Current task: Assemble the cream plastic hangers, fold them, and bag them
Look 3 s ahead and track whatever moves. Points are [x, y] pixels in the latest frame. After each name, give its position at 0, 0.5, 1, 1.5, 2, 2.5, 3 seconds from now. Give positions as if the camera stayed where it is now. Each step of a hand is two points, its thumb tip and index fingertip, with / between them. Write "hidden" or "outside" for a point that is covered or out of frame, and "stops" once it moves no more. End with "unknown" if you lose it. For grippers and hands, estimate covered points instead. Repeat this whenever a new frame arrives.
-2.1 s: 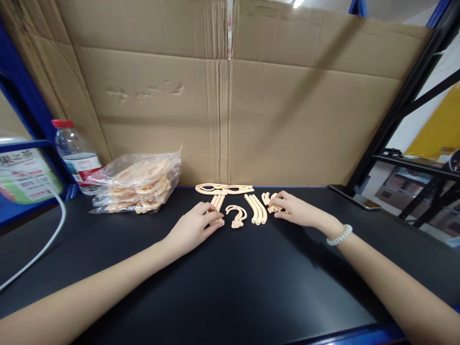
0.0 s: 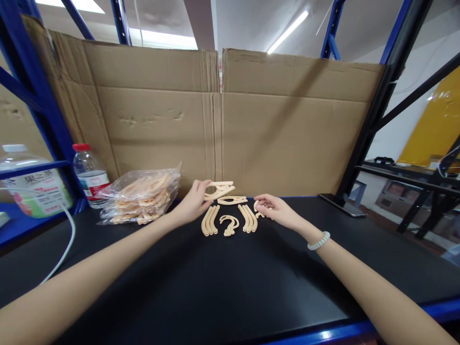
cream plastic hanger body: [218, 189] [231, 231] [205, 218] [222, 244] [207, 279] [204, 287] [200, 266]
slim cream plastic hanger piece: hidden [224, 254] [228, 240] [253, 211] [244, 234] [249, 246] [265, 217]
left hand: [212, 200]/[214, 182] [219, 242]/[223, 233] [208, 229]/[211, 229] [223, 251]/[221, 256] [232, 253]/[229, 249] [231, 254]/[227, 273] [229, 244]/[228, 256]
right hand: [255, 208]/[253, 203] [231, 240]/[235, 239] [238, 225]/[245, 231] [238, 228]/[244, 225] [229, 246]/[229, 246] [232, 246]/[231, 260] [247, 219]/[242, 228]

